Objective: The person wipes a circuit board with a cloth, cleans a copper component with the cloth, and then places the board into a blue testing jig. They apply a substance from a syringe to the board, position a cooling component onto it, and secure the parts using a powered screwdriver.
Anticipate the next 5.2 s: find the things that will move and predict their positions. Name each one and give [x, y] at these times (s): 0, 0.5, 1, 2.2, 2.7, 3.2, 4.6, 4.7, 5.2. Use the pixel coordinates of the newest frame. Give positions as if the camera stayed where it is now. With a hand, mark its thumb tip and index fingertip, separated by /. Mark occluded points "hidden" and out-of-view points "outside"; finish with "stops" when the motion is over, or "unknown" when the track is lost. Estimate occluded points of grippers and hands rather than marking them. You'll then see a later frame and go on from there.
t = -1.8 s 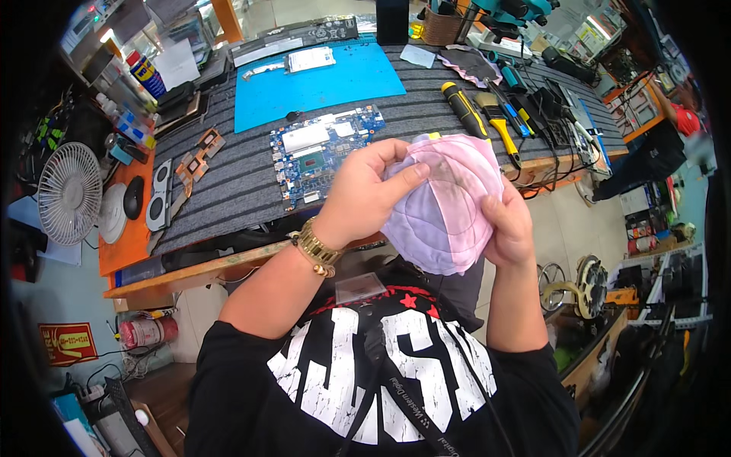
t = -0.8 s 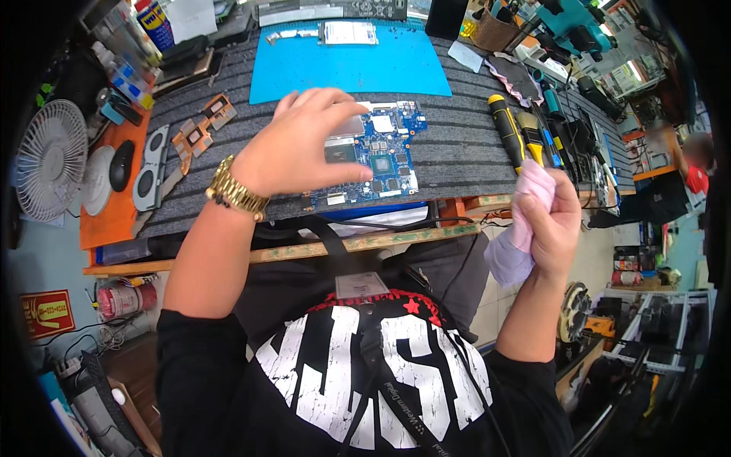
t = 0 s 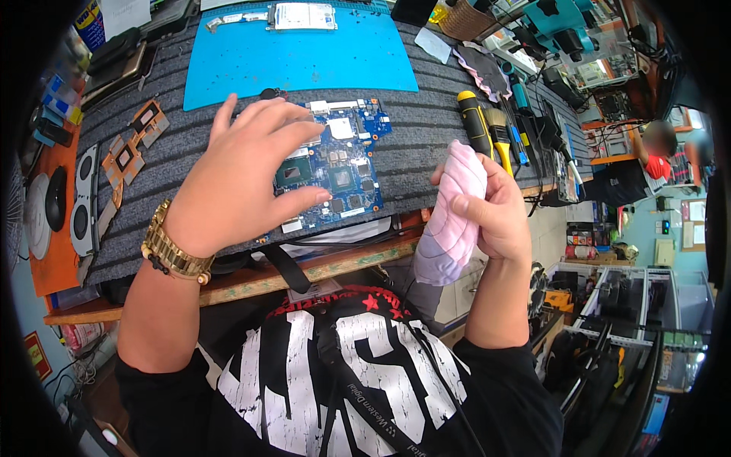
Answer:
pink and lavender round cloth: [452, 215] [465, 241] [438, 211] [368, 171] [373, 170] [384, 174] [366, 158] stops
left hand: [312, 194]/[316, 135] [313, 191]/[316, 141] [307, 224]/[323, 133] [295, 220]/[311, 124] [296, 219]/[315, 123] unknown
right hand: [452, 198]/[453, 173] [477, 200]/[470, 189] [425, 193]/[422, 175] [372, 199]/[346, 181] [376, 194]/[352, 178] [378, 186]/[367, 170] [367, 181]/[353, 168] stops

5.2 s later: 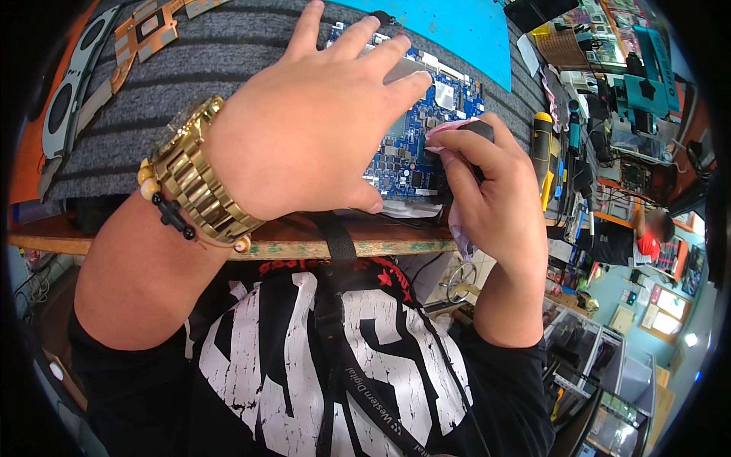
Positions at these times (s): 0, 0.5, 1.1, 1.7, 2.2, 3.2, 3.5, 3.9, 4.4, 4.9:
pink and lavender round cloth: [461, 134] [464, 134] [487, 140] [461, 150] [464, 133] [460, 139] [469, 127] [457, 133] stops
right hand: [456, 159]/[442, 140] [457, 160]/[443, 141] [473, 164]/[460, 145] [450, 172]/[439, 152] [454, 164]/[440, 148] [461, 167]/[442, 155] [467, 155]/[446, 142] [456, 162]/[437, 150] stops

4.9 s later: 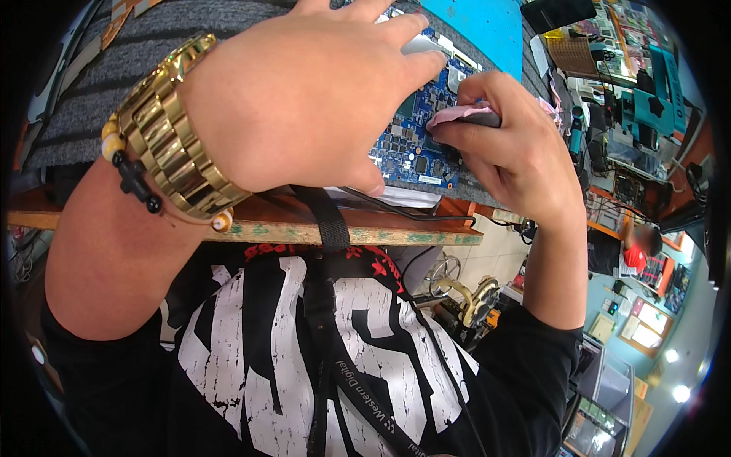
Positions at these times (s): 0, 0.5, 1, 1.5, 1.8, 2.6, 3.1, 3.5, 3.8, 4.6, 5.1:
pink and lavender round cloth: [466, 115] [475, 113] [466, 126] [478, 123] [477, 129] [512, 241] [521, 230] [509, 225] [510, 214] [543, 277] [499, 260]
blue circuit board: [413, 110] [415, 110] [414, 110] [416, 111] [415, 109] [409, 108] [405, 136] [398, 149] [405, 150] [442, 154] [416, 189]
left hand: [381, 166]/[408, 61] [382, 168]/[407, 64] [387, 158]/[411, 53] [381, 168]/[409, 60] [382, 154]/[408, 50] [372, 121]/[433, 28] [373, 121]/[417, 22] [401, 95]/[374, 63] [408, 97]/[376, 101] [444, 125]/[411, 119] [389, 167]/[327, 183]
right hand: [466, 145]/[449, 132] [473, 141]/[454, 129] [465, 154]/[446, 141] [475, 153]/[452, 133] [470, 155]/[448, 136] [527, 212]/[519, 194] [570, 223]/[564, 208] [543, 228]/[551, 198] [539, 227]/[545, 200] [588, 247]/[574, 239] [508, 218]/[513, 196]

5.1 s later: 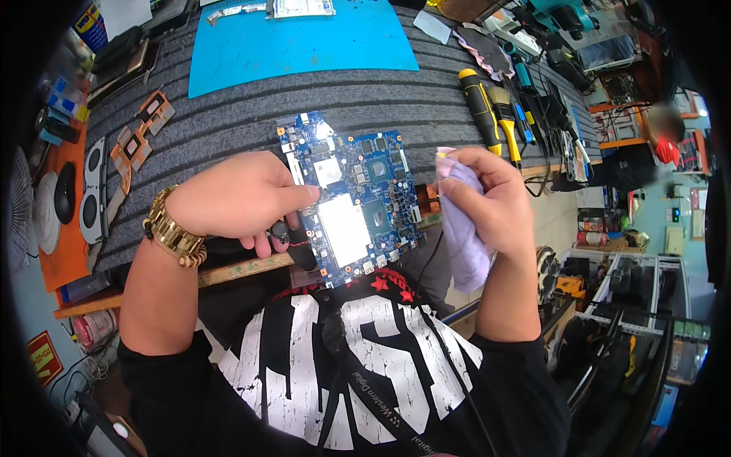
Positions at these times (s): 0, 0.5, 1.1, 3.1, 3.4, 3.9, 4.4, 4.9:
pink and lavender round cloth: [463, 223] [431, 215] [413, 211] [415, 210] [432, 205] [391, 158] [394, 162] [443, 214]
left hand: [316, 195]/[290, 224] [314, 199]/[269, 221] [309, 209]/[317, 143] unknown
right hand: [448, 182]/[445, 162] [406, 187]/[406, 162] [397, 190]/[386, 168] [402, 191]/[389, 168] [420, 183]/[404, 159] [400, 178]/[385, 171] [400, 184]/[390, 179] [430, 173]/[419, 161]

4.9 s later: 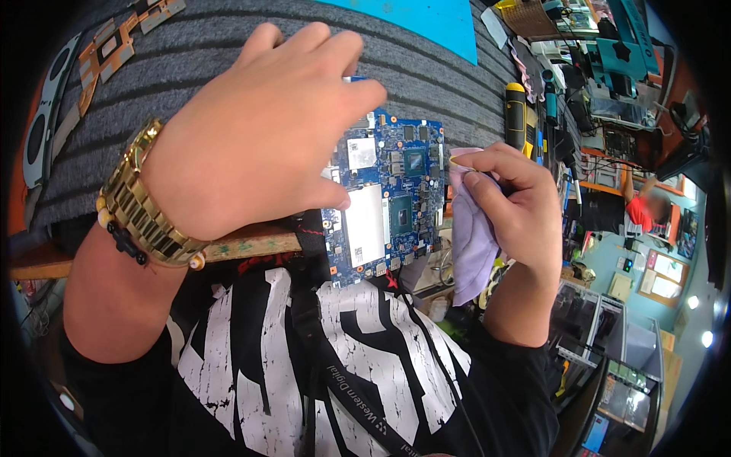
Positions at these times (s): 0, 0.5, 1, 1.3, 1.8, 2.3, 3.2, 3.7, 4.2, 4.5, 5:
pink and lavender round cloth: [473, 226] [446, 234] [427, 234] [425, 237] [435, 234] [426, 229] [426, 237] [440, 246] [496, 243] [506, 227] [509, 219]
left hand: [325, 181]/[369, 104] [322, 189]/[363, 107] [327, 188]/[363, 104] [326, 186]/[362, 103] [325, 186]/[359, 104] [326, 184]/[361, 104] [328, 184]/[366, 105] [329, 191]/[365, 107] [318, 198]/[363, 112] [310, 206]/[347, 105] [321, 217]/[338, 105]
right hand: [472, 180]/[462, 162] [439, 175]/[429, 159] [434, 185]/[424, 168] [433, 186]/[425, 172] [444, 185]/[432, 170] [433, 179]/[421, 165] [439, 188]/[425, 174] [444, 200]/[432, 186] [512, 203]/[500, 176] [531, 196]/[519, 165] [513, 183]/[504, 160]

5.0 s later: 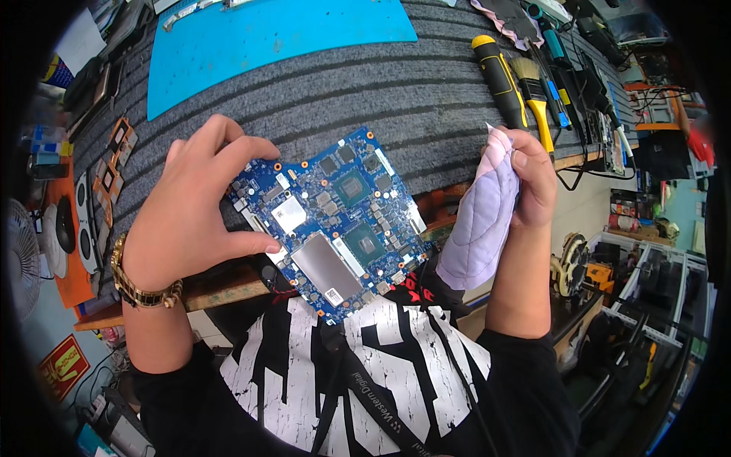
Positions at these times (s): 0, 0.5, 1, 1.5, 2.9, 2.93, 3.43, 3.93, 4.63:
pink and lavender round cloth: [482, 217] [483, 214] [480, 203] [541, 103] [553, 84] stops
blue circuit board: [326, 222] [330, 222] [329, 224] [339, 218] [305, 154] [302, 150] [335, 121] [333, 136] [307, 142]
left hand: [280, 257]/[264, 161] [280, 253]/[266, 157] [278, 245]/[271, 158] [280, 240]/[279, 153] [217, 78]/[232, 62] [208, 73]/[224, 58] [160, 55]/[198, 45] [236, 94]/[250, 104] [157, 82]/[154, 92]
right hand: [517, 160]/[496, 136] [517, 158]/[494, 133] [516, 149]/[493, 125] [589, 93]/[579, 76] [385, 158]/[373, 140] [383, 158]/[372, 141] [413, 192]/[399, 158] [345, 210]/[346, 173] [376, 253]/[342, 213]

